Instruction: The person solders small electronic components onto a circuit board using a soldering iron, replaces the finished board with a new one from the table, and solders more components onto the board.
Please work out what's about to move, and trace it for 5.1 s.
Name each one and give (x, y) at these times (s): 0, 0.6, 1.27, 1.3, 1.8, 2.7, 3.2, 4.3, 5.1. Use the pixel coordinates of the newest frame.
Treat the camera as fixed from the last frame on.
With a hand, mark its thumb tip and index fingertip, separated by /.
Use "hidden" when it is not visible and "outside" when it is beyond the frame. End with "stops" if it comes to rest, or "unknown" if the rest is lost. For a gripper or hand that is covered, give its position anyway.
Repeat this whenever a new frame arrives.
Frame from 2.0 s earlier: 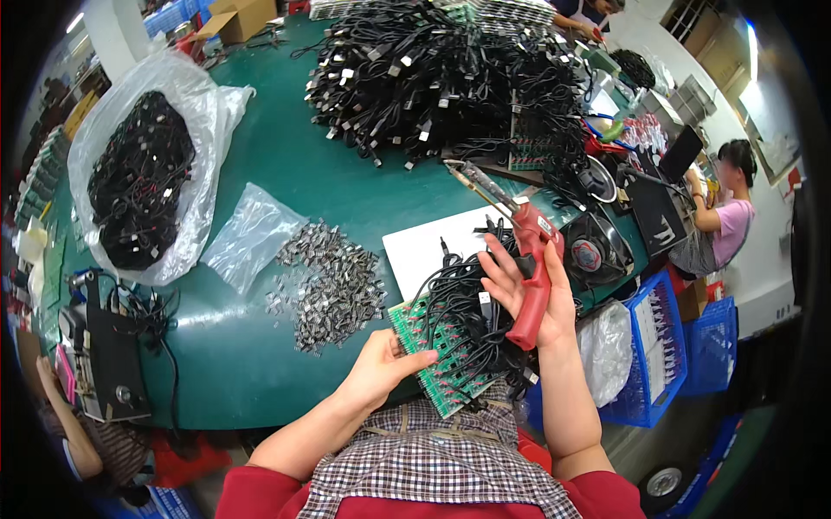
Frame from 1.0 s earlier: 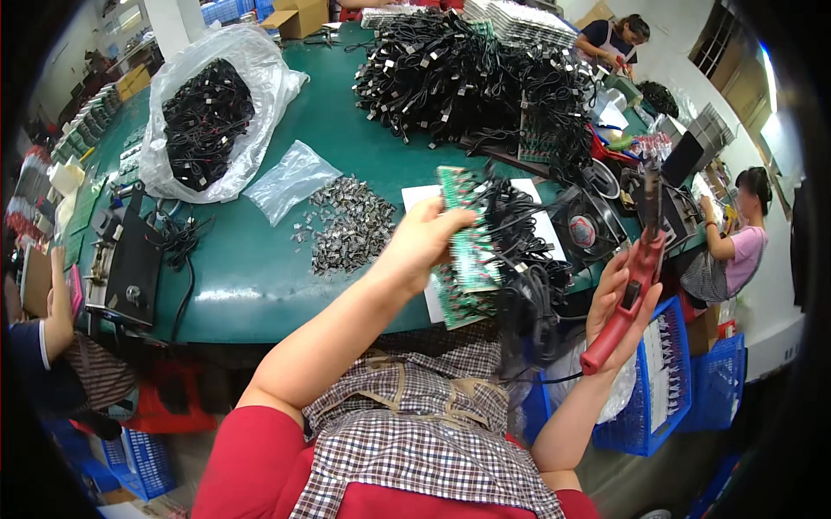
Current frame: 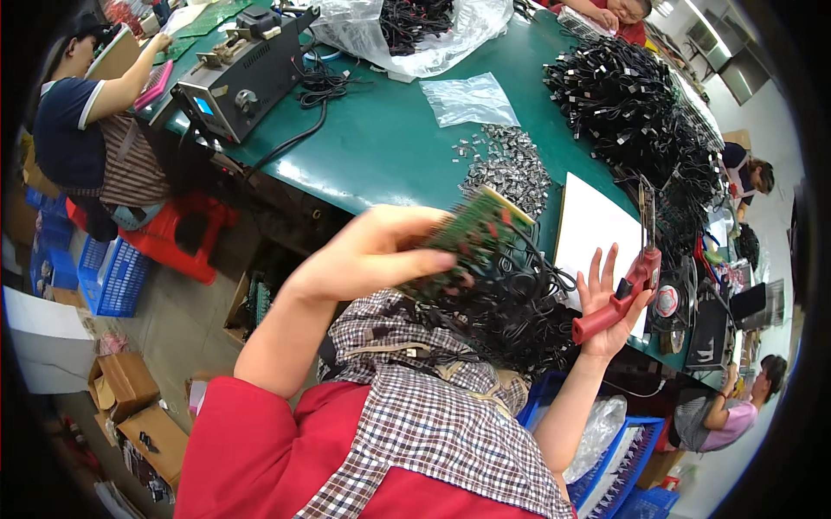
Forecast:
red soldering gun: (636, 279) (634, 309) (641, 324) (639, 321) (635, 322) (629, 404) (622, 419) (619, 442) (607, 451)
green circuit board with black cables: (470, 249) (405, 290) (175, 246) (176, 247) hidden hidden hidden hidden hidden
green circuit board with black cables: (535, 331) (514, 330) (514, 330) (514, 330) (514, 330) (492, 334) (526, 325) (557, 314) (601, 242)
left hand: (446, 267)/(471, 234) (387, 290)/(396, 281) (161, 239)/(171, 226) (170, 243)/(176, 230) (280, 256)/(271, 249) (435, 337)/(445, 327) (501, 349)/(500, 330) (551, 316)/(550, 305) (580, 233)/(567, 245)
right hand: (651, 297)/(639, 256) (650, 322)/(634, 279) (644, 337)/(646, 295) (643, 337)/(646, 295) (645, 335)/(643, 296) (631, 421)/(638, 387) (622, 437)/(630, 404) (616, 460)/(626, 432) (604, 464)/(612, 440)

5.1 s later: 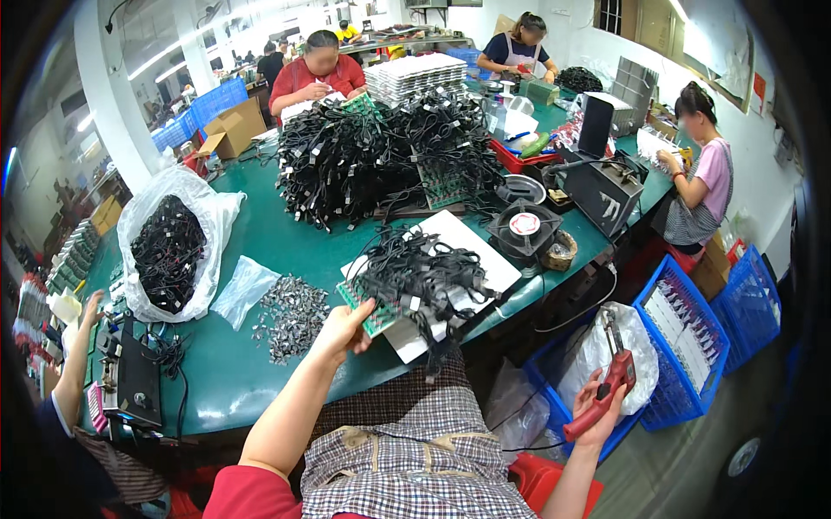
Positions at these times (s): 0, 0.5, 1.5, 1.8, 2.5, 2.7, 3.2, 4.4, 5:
red soldering gun: (617, 379) (568, 330) (655, 390) (654, 396) (644, 381) (644, 377) (604, 335) (544, 312) (573, 333)
green circuit board with black cables: (405, 283) (418, 306) (411, 327) stops
small black fan: (525, 228) (525, 228) (525, 228) (517, 240) (508, 252) (507, 249) (497, 241) stops
left hand: (372, 305)/(376, 320) (395, 328)/(392, 342) (540, 210)/(547, 209) (539, 224)/(542, 223) (491, 256)/(505, 244) (499, 263)/(514, 238) (348, 360)/(350, 345) (384, 384)/(403, 361) (412, 315)/(407, 283)
right hand: (626, 389)/(611, 366) (582, 335)/(554, 319) (658, 401)/(655, 379) (657, 407)/(652, 386) (651, 394)/(644, 370) (652, 390)/(643, 366) (619, 350)/(593, 335) (556, 328)/(527, 315) (589, 350)/(557, 345)

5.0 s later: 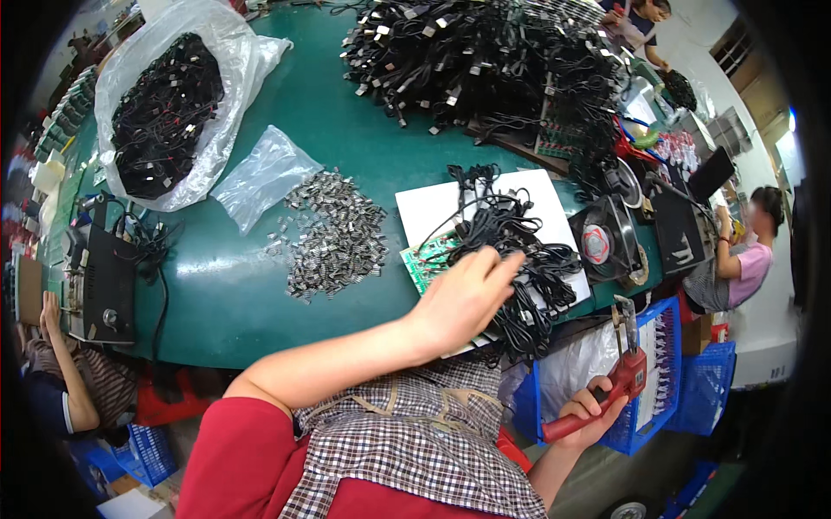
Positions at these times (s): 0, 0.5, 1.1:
red soldering gun: (625, 376) (582, 361) (561, 365)
left hand: (505, 296)/(517, 256) (389, 289)/(387, 276) (392, 279)/(398, 272)
right hand: (627, 398)/(608, 380) (569, 392)/(555, 362) (539, 394)/(537, 356)

